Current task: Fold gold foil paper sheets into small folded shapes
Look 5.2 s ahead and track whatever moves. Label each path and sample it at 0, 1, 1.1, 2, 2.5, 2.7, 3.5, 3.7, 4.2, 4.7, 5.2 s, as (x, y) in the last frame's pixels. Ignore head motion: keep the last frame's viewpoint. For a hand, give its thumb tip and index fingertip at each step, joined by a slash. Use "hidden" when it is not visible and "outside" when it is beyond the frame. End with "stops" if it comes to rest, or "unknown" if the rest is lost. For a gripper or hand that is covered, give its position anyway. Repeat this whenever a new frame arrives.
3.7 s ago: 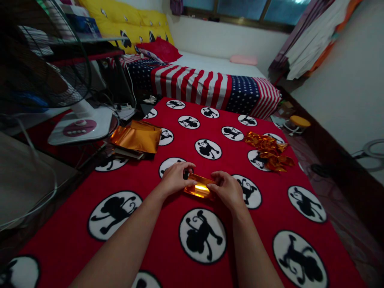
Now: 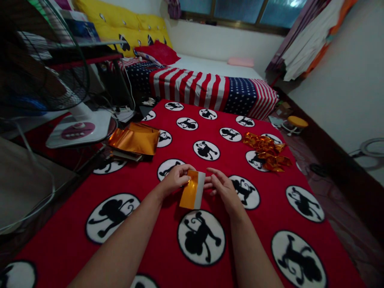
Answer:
gold foil paper sheet with white backing: (193, 190) (201, 174) (202, 178) (204, 182) (204, 183) (203, 182) (201, 182) (201, 180) (202, 180) (203, 177) (203, 176)
left hand: (191, 180)/(196, 175) (193, 170)/(193, 161) (193, 172)/(195, 163) (193, 169)/(199, 158) (200, 177)/(202, 178) (195, 178)/(202, 178) (182, 180)/(199, 176) (184, 181)/(199, 176) (188, 194)/(202, 179) (195, 183)/(201, 183) (194, 179)/(195, 177)
right hand: (211, 175)/(207, 169) (219, 170)/(219, 169) (222, 169)/(224, 167) (214, 173)/(217, 174) (211, 177)/(216, 176) (213, 174)/(214, 179) (214, 192)/(208, 182) (213, 188)/(207, 185) (212, 188)/(207, 183) (210, 188)/(207, 186) (211, 183)/(212, 185)

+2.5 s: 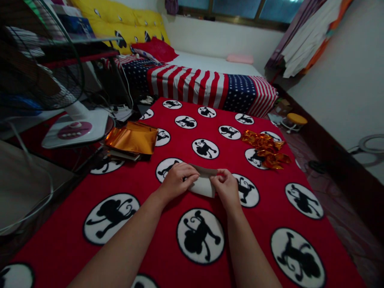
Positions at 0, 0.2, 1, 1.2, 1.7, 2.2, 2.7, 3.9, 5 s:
left hand: (199, 176)/(201, 177) (194, 176)/(201, 177) (181, 179)/(198, 175) (183, 180)/(198, 175) (187, 193)/(201, 178) (194, 182)/(200, 182) (193, 178)/(194, 176) (192, 174)/(195, 168) (192, 173)/(190, 174)
right hand: (210, 176)/(215, 174) (212, 173)/(213, 177) (214, 190)/(207, 180) (213, 187)/(206, 183) (212, 187)/(206, 182) (209, 187)/(206, 184) (211, 182)/(211, 183) (213, 182)/(213, 176) (215, 181)/(214, 183)

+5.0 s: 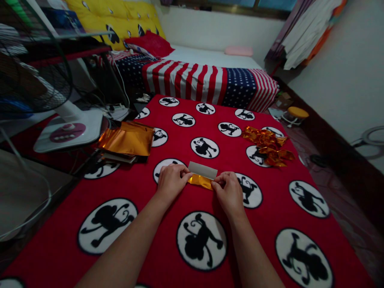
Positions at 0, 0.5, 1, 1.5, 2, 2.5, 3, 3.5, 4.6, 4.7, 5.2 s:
left hand: (191, 173)/(189, 175) (187, 172)/(188, 175) (187, 173)/(188, 175) (187, 172)/(188, 175) (187, 173)/(187, 175) (189, 174)/(192, 174) (191, 176)/(197, 178) (200, 179)/(196, 178) (191, 179)/(197, 176) (190, 178)/(198, 176) (195, 177)/(196, 177)
right hand: (215, 182)/(215, 183) (218, 180)/(216, 184) (219, 179)/(216, 182) (219, 178)/(217, 181) (218, 179)/(216, 181) (218, 180)/(216, 180) (216, 181)/(210, 180) (207, 179)/(211, 180) (213, 185)/(212, 181) (215, 186)/(212, 181) (215, 183)/(211, 181)

